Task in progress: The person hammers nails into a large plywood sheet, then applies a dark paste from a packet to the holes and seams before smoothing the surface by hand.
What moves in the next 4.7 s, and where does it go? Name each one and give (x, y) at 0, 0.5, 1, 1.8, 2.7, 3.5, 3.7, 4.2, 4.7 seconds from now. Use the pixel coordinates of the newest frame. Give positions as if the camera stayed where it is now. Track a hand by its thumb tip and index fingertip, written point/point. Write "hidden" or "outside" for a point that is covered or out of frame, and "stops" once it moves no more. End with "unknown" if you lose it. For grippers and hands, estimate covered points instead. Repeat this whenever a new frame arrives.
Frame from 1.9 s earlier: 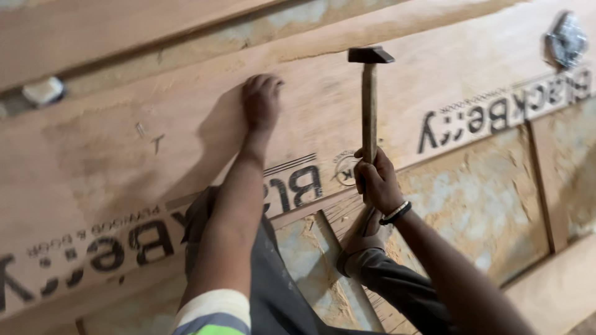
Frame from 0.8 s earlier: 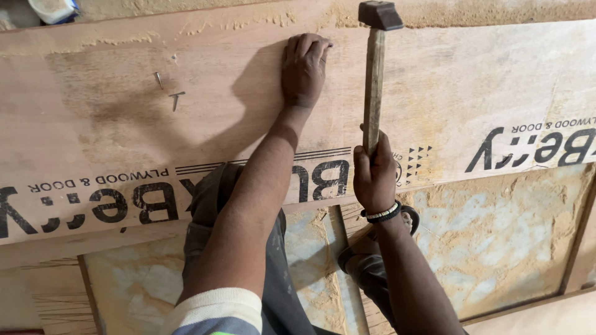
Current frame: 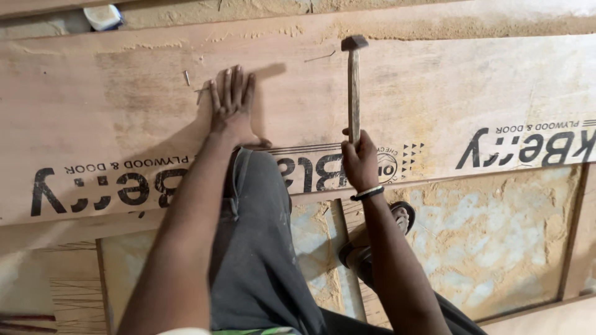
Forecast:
wooden-handled hammer: (354, 91) (348, 97) (347, 97) (527, 127) (401, 73) (330, 101) (392, 78) (412, 81) (371, 113)
right hand: (347, 142)/(344, 132) (351, 133)/(347, 131) (358, 133)/(358, 135) (392, 141)/(393, 145) (366, 145)/(362, 140) (336, 132)/(334, 140) (363, 137)/(358, 141) (378, 130)/(374, 132) (380, 159)/(385, 159)

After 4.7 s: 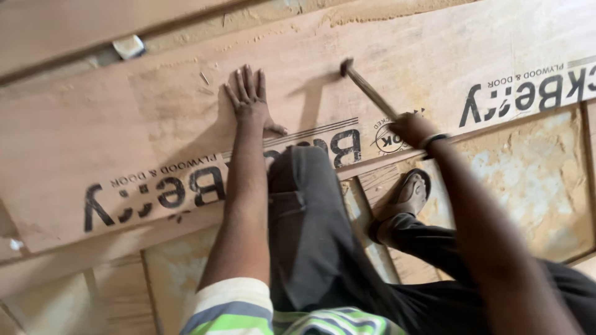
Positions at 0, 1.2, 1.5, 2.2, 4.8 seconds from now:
wooden-handled hammer: (371, 92) (389, 110) (361, 121) (395, 80) (400, 50)
left hand: (284, 135)/(259, 69) (229, 110)/(198, 99) unknown
right hand: (390, 130)/(395, 131) (428, 95)/(432, 87) (424, 90)/(428, 82) (428, 86)/(438, 81) (402, 93)/(397, 92)

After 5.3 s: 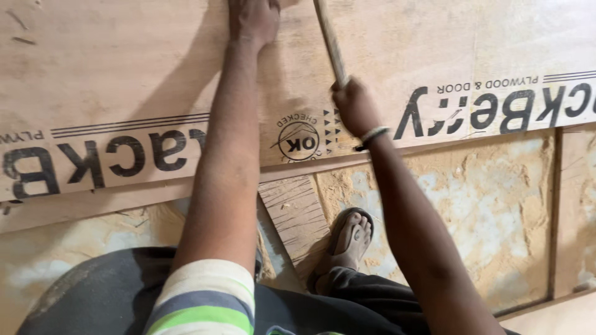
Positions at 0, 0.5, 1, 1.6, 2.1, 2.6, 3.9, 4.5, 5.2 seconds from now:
wooden-handled hammer: (330, 39) (353, 28) (353, 23) (366, 15) (324, 39) (339, 30) (344, 43) (358, 44) (358, 45)
small steel nail: (17, 20) (17, 20) (17, 20) (17, 20) (17, 20) (17, 20) (17, 20) (17, 20) outside
small steel nail: (24, 41) (24, 41) (24, 41) (24, 41) (24, 41) (24, 41) (24, 41) outside hidden
right hand: (340, 89)/(333, 89) (355, 75)/(355, 77) (364, 65)/(364, 77) (372, 73)/(371, 79) (343, 83)/(346, 91) (355, 66)/(355, 76) (350, 96)/(352, 105) (361, 95)/(358, 108) (362, 97)/(356, 109)

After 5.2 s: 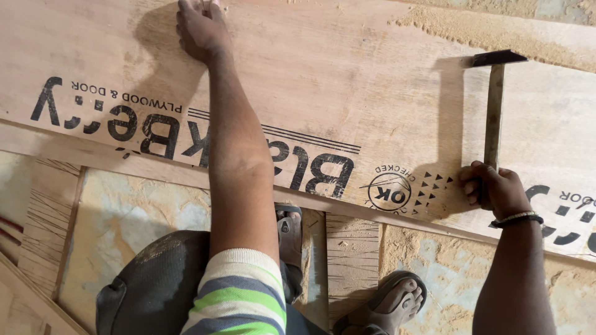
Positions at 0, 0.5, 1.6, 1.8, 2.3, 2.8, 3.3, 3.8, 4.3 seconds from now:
wooden-handled hammer: (495, 112) (493, 110) (495, 106) (506, 99) outside outside outside outside outside
small steel nail: (207, 5) hidden hidden hidden hidden hidden hidden outside outside
small steel nail: hidden hidden hidden hidden (480, 132) (480, 139) (470, 136) (450, 116) (450, 116)
left hand: (207, 5)/(200, 6) (238, 11)/(229, 14) (220, 16)/(215, 13) (263, 18)/(258, 15) (480, 136)/(477, 134) (499, 144)/(497, 139) (500, 141)/(500, 135) (571, 96)/(526, 108) outside
right hand: (478, 166)/(466, 175) (480, 163)/(466, 172) (479, 152)/(467, 167) (487, 148)/(477, 157) (574, 188)/(575, 187) unknown

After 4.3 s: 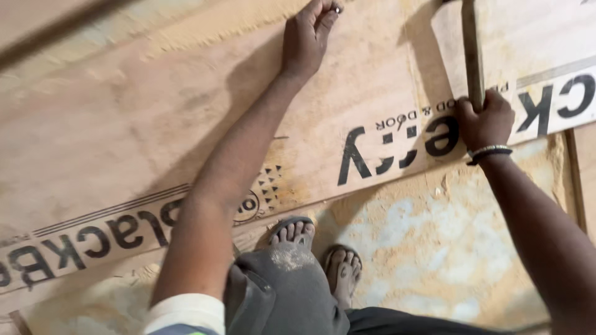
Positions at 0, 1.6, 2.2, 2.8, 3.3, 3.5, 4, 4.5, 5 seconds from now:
wooden-handled hammer: (472, 51) (362, 49) (353, 49) (412, 40) (395, 29) (536, 20) (562, 37) (594, 0) outside
small steel nail: (336, 10) hidden hidden hidden hidden (319, 0) stops
left hand: (335, 13)/(333, 10) outside/(320, 2) outside/(320, 4) unknown
right hand: (470, 96)/(478, 107) (360, 107)/(360, 85) (358, 102)/(357, 91) (387, 80)/(386, 63) (382, 65)/(375, 60) (440, 54)/(428, 52) (431, 68)/(432, 60) (527, 31)/(531, 7) (489, 45)/(460, 35)

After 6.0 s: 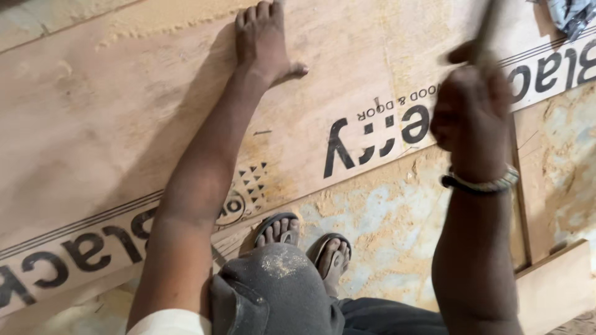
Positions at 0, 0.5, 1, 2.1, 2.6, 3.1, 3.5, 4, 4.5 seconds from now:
wooden-handled hammer: (488, 26) (398, 92) (459, 157) (421, 101) (417, 131) (447, 104) (399, 78) (355, 69) (371, 60)
small steel nail: (263, 132) (263, 132) (263, 132) (224, 194) (314, 132) (357, 35) (340, 33) hidden hidden
left hand: (309, 72)/outside (292, 50)/(254, 1) (282, 67)/(257, 23) (225, 204)/(220, 186) (303, 133)/(306, 128) (354, 35)/(351, 28) (336, 36)/(332, 30) (321, 41)/(314, 42) (296, 39)/(282, 22)
right hand: (464, 73)/(450, 74) (415, 142)/(431, 143) (501, 200)/(514, 200) (455, 116)/(460, 111) (445, 151)/(443, 148) (455, 152)/(442, 136) (420, 136)/(419, 128) (386, 130)/(388, 97) (389, 118)/(388, 93)

